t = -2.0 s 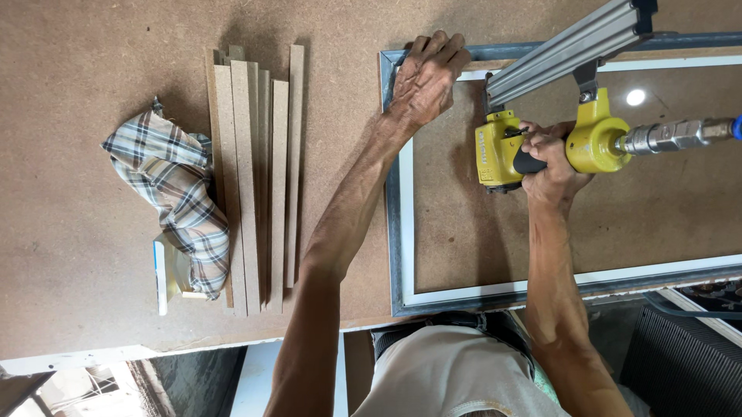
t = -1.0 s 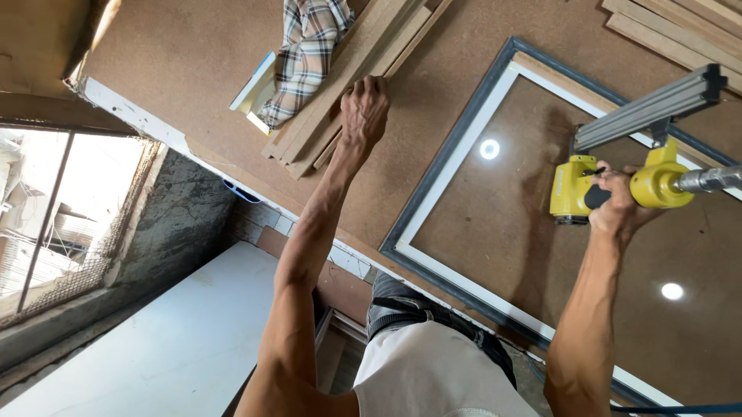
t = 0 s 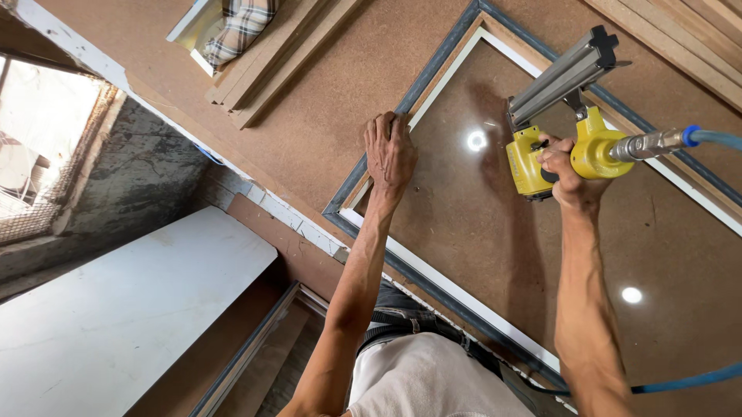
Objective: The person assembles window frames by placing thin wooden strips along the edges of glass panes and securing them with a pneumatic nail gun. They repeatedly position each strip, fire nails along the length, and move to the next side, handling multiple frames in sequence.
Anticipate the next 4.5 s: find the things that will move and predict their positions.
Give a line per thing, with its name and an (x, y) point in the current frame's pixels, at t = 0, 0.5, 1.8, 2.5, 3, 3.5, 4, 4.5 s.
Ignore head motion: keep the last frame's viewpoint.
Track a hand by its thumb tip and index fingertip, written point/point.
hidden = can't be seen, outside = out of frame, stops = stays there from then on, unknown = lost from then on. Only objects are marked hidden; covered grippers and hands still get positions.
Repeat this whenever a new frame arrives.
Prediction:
yellow pneumatic nail gun: (562, 139) (539, 71) (488, 128) (457, 175) (431, 197) (462, 219) (707, 391) outside
gray-edged frame with glass pane: (568, 220) (568, 220) (568, 220) (568, 220) (568, 220) (568, 220) (568, 220) (627, 295)
short wooden strip: (410, 116) (414, 117) (414, 124) (398, 146) (393, 147) (394, 145) (409, 123) (409, 123)
left hand: (406, 126)/(405, 116) (409, 138)/(407, 125) (415, 141)/(413, 124) (380, 185)/(379, 171) (371, 197)/(369, 183) (369, 197)/(366, 183) (382, 171)/(371, 162) (666, 183)/(696, 154)
right hand: (555, 151)/(562, 155) (543, 97)/(552, 99) (496, 160)/(504, 162) (471, 204)/(479, 202) (449, 218)/(455, 218) (479, 242)/(481, 232) (693, 404)/(697, 401) outside

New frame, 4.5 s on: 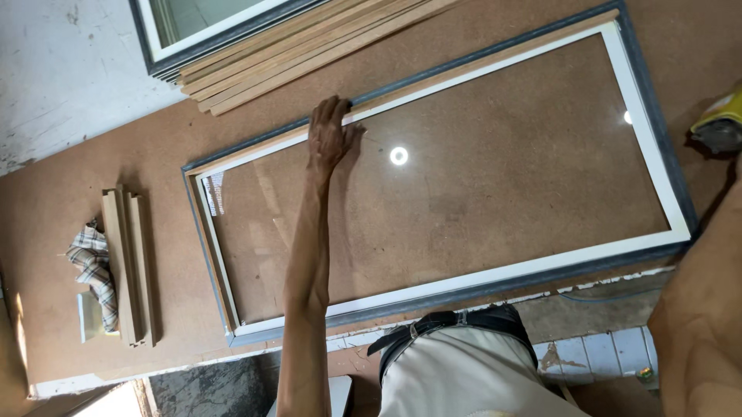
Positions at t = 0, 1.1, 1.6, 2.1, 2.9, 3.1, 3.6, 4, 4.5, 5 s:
yellow pneumatic nail gun: (721, 125) hidden hidden hidden (705, 113) (705, 113) (705, 113) (705, 113) (721, 125) (686, 117)
gray-edged frame with glass pane: (435, 185) (385, 136) (312, 162) (358, 173) (413, 191) (410, 193) (406, 197) stops
short wooden strip: (215, 253) (125, 275) (382, 307) (455, 246) (587, 137) (608, 138) (618, 116) stops
long wooden strip: (348, 51) (348, 51) (348, 51) (348, 51) (348, 51) (348, 51) (348, 51) (376, 33) (377, 93) (382, 110)
left hand: (362, 119)/(347, 96) (280, 60)/(250, 53) outside/(16, 197) (307, 294)/(306, 286) (223, 153)/(192, 154) (224, 153)/(193, 162) (251, 116)/(242, 117) (358, 40)/(358, 36) (318, 121)/(319, 113) (318, 137)/(318, 127)
right hand: (740, 113)/(734, 114) (507, 240)/(508, 244) unknown

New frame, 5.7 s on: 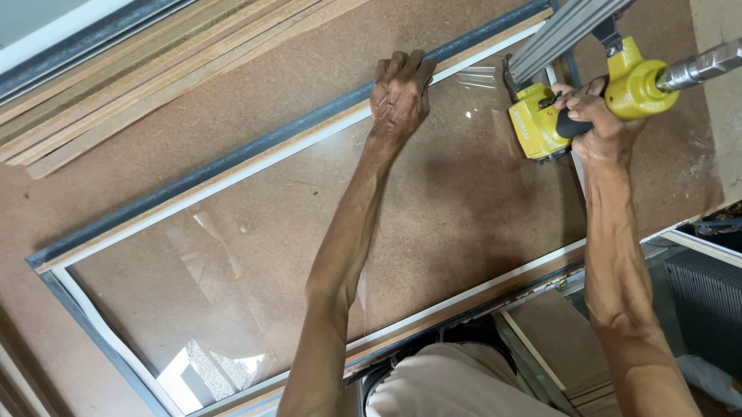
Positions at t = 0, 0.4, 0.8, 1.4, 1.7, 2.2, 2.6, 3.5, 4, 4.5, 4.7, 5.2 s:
yellow pneumatic nail gun: (577, 93) (548, 82) (549, 83) (430, 139) (390, 149) (404, 149) (319, 215) (223, 247) (122, 310) (50, 337) (41, 343) (160, 290)
long wooden strip: (319, 133) (305, 144) (309, 141) (296, 144) (283, 148) (280, 150) (267, 159) (228, 180) (129, 243) (104, 248) (96, 251) (110, 300)
left hand: (430, 69)/(432, 58) (431, 77)/(435, 64) (429, 79)/(435, 62) (348, 118)/(346, 107) (339, 118)/(342, 112) (338, 120)/(340, 114) (275, 145)/(274, 135) (248, 170)/(252, 159) (157, 214)/(156, 206) (163, 221)/(160, 208) (164, 222)/(161, 211) (122, 252)/(112, 237)
right hand: (579, 102)/(595, 90) (560, 88)/(574, 82) (565, 93)/(576, 88) (465, 145)/(476, 142) (450, 148)/(455, 139) (455, 151)/(462, 143) (377, 185)/(384, 170) (326, 215)/(329, 205) (235, 250)/(234, 239) (200, 271)/(199, 266) (199, 279)/(197, 273) (262, 235)/(262, 215)

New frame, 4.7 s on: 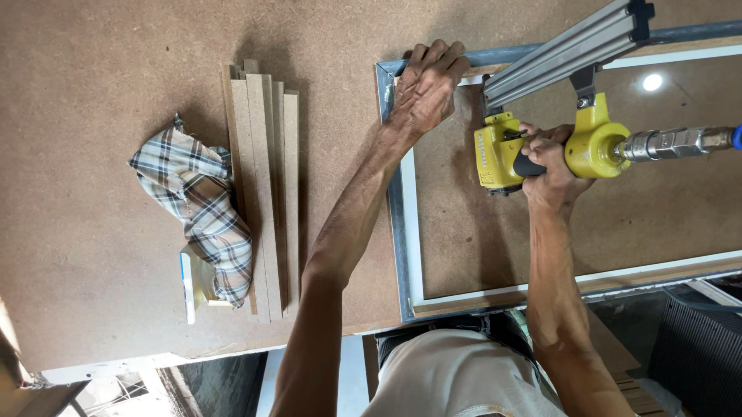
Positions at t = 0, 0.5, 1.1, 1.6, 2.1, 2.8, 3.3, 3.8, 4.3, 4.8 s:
yellow pneumatic nail gun: (552, 131) (575, 123) (555, 98) (550, 103) (552, 110) (491, 68) (492, 67) (485, 158) (489, 157) (490, 178)
long wooden strip: (643, 51) (642, 17) stops
short wooden strip: (291, 203) (291, 203) (288, 196) (417, 212) (409, 201) (407, 194) (410, 190) (411, 203) (410, 203) (409, 211)
left hand: (445, 80)/(460, 66) (394, 96)/(407, 72) (292, 176)/(285, 168) (389, 179)/(380, 161) (388, 180)/(377, 163) (403, 175)/(393, 165) (404, 177)/(395, 166) (405, 193)/(395, 180) (404, 196)/(397, 181) (409, 199)/(395, 187)
right hand: (539, 146)/(557, 137) (573, 129)/(597, 106) (555, 105)/(586, 67) (537, 109)/(547, 88) (551, 120)/(559, 114) (508, 79)/(513, 75) (513, 76)/(519, 74) (505, 165)/(514, 162) (506, 161)/(515, 158) (515, 183)/(522, 179)

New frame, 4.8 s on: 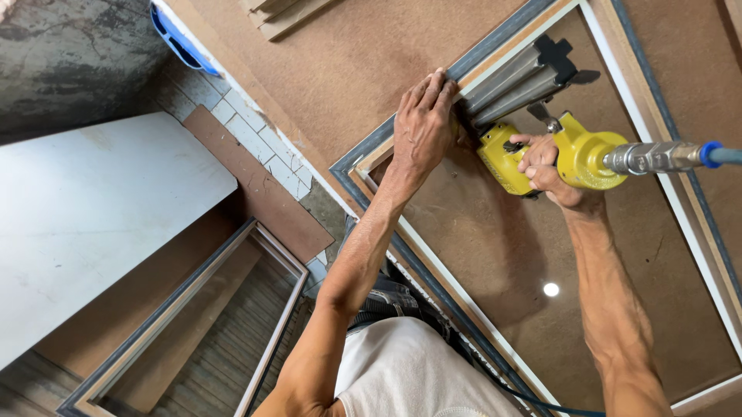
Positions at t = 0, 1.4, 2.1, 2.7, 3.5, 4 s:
yellow pneumatic nail gun: (539, 133) (534, 247) outside outside stops
gray-edged frame with glass pane: (562, 226) (562, 226) (544, 265) (518, 242) (601, 355) outside
long wooden strip: (678, 185) (678, 185) (678, 185) (653, 206) hidden hidden
short wooden strip: (458, 87) (462, 86) (462, 86) (426, 98) (425, 348) hidden
left hand: (440, 106)/(445, 83) (378, 146)/(379, 131) (656, 206)/(686, 188) (645, 211)/(643, 172) outside outside
right hand: (534, 169)/(545, 168) (528, 271)/(539, 271) outside (459, 346)/(452, 338) outside outside

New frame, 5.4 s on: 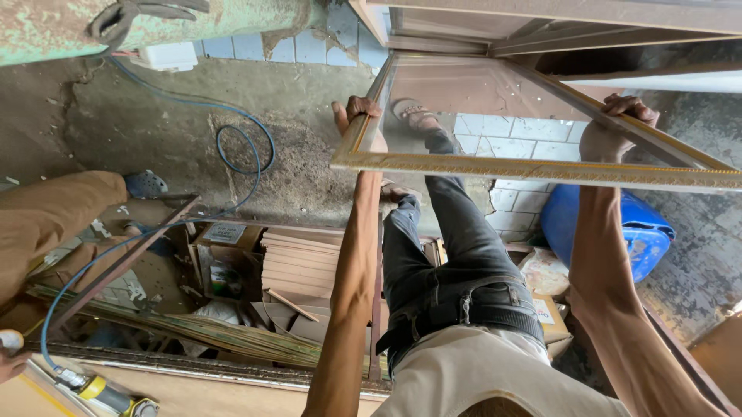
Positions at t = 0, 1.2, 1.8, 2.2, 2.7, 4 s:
gray-edged frame with glass pane: outside outside outside outside outside (314, 402)
left hand: (324, 99)/(366, 110) outside outside outside outside outside
right hand: (663, 99)/(645, 100) outside outside outside outside (312, 366)/(313, 370)

